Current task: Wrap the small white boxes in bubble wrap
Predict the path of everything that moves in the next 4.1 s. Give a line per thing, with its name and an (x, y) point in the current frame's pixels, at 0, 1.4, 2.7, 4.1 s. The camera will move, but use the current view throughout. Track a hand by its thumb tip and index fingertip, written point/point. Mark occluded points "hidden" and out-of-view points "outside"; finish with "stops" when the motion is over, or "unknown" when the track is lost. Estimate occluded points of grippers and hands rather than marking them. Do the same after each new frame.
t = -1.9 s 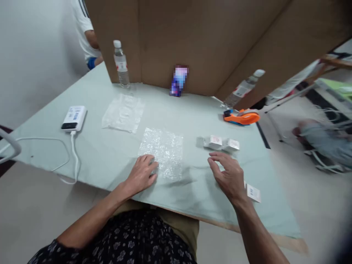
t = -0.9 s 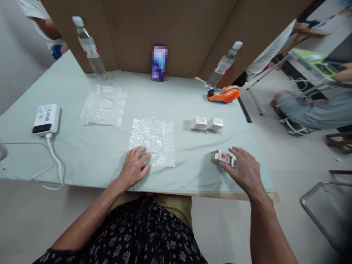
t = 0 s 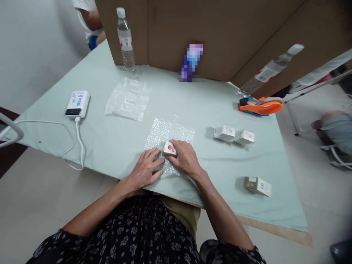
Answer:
left hand: (160, 170)/(165, 162) (155, 164)/(158, 166) (152, 170)/(161, 165) (165, 153)/(165, 152)
right hand: (168, 153)/(168, 143) (171, 154)/(173, 140) (171, 154)/(173, 141) (176, 153)/(177, 155)

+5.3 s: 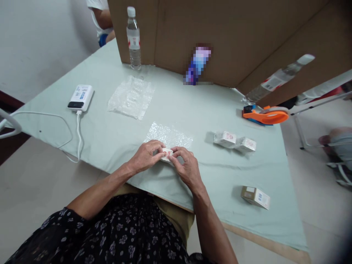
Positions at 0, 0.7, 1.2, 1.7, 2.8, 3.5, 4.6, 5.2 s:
clear bubble wrap sheet: (169, 144) (170, 145) (169, 143) (170, 142) (172, 142) (177, 150) (177, 147) (173, 145)
left hand: (165, 152)/(162, 156) (164, 152)/(165, 149) (163, 153)/(166, 148) (149, 147)/(153, 143) (160, 154)/(161, 152) (158, 155)/(165, 159) (162, 157)/(167, 158) (164, 157)/(167, 158)
right hand: (171, 155)/(172, 159) (188, 155)/(187, 152) (168, 163)/(162, 157) (166, 161)/(160, 155) (167, 163)/(160, 157) (183, 167)/(193, 159) (177, 158)/(182, 151) (174, 157)/(177, 161)

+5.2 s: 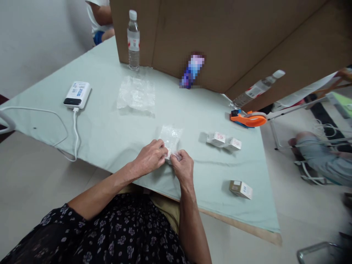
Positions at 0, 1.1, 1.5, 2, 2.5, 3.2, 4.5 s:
left hand: (163, 155)/(165, 156) (161, 155)/(167, 147) (160, 150)/(163, 147) (165, 152)/(163, 150) (164, 153)/(166, 147) (166, 153)/(172, 141) (164, 151)/(169, 140)
right hand: (172, 155)/(175, 159) (166, 157)/(164, 151) (166, 155)/(163, 150) (168, 158)/(163, 151) (170, 158)/(168, 147) (171, 136)/(172, 139) (167, 147)/(165, 147)

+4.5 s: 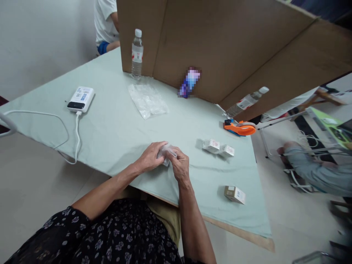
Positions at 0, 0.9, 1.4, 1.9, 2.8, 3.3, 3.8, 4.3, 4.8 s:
small white box with red logo: (166, 155) (160, 163) (161, 160) (162, 161) (162, 160) (168, 161) (228, 165) (224, 163) (224, 163)
clear bubble wrap sheet: (167, 154) (160, 161) (161, 159) (162, 160) (162, 159) (167, 161) (227, 165) (224, 163) (224, 162)
left hand: (163, 156)/(167, 145) (162, 160)/(166, 153) (161, 161)/(163, 142) (162, 162)/(163, 142) (162, 157)/(163, 144) (162, 155)/(161, 142) (161, 158)/(162, 148) (160, 159)/(162, 151) (157, 128)/(162, 118)
right hand: (166, 152)/(164, 152) (166, 157)/(164, 158) (166, 157)/(164, 153) (169, 150)/(166, 150) (161, 166)/(161, 157) (169, 166)/(170, 156) (225, 167)/(230, 162) (223, 165)/(229, 159) (215, 168)/(218, 162)

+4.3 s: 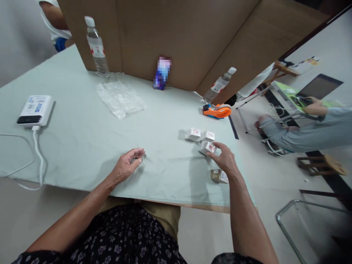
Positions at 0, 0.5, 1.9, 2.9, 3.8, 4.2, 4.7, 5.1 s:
small white and brown box with barcode: (219, 176) hidden (185, 168) (143, 154) (141, 152) (140, 152) (140, 152) (138, 155)
clear bubble wrap sheet: (120, 99) (120, 98) (142, 150) (140, 150) (140, 150) (140, 150) (141, 147) (141, 143)
left hand: (141, 159)/(144, 150) (135, 128)/(138, 116) (130, 182)/(134, 179) (130, 183)/(134, 180) (123, 182)/(128, 175) (124, 178)/(128, 178) (125, 163)/(128, 164) (127, 158)/(129, 159)
right hand: (206, 150)/(211, 143) (197, 156)/(199, 149) (181, 176)/(187, 166) (140, 162)/(144, 149) (140, 160)/(145, 149) (140, 160)/(144, 149) (142, 159)/(145, 149) (143, 164)/(147, 157)

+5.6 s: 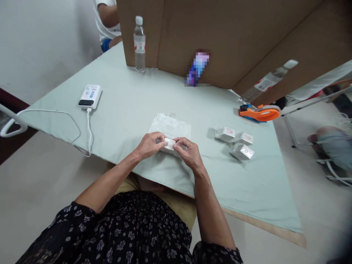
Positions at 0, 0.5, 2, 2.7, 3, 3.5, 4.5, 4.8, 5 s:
small white and brown box with barcode: (169, 144) (168, 149) (163, 149) (163, 148) (163, 149) (165, 150) (172, 153) stops
clear bubble wrap sheet: (170, 133) (169, 137) (167, 139) (171, 137) (172, 136) (174, 137) (175, 143) stops
left hand: (166, 143)/(164, 144) (165, 146)/(162, 148) (150, 145)/(143, 138) (152, 145)/(147, 147) (160, 144)/(156, 143) (162, 148)/(167, 149) (168, 154)/(170, 152) stops
right hand: (174, 145)/(176, 148) (174, 148)/(175, 152) (164, 154)/(160, 149) (164, 153)/(160, 150) (163, 156)/(160, 149) (169, 157)/(163, 155) (180, 154)/(190, 146) (181, 151)/(187, 142) (178, 149)/(182, 140)

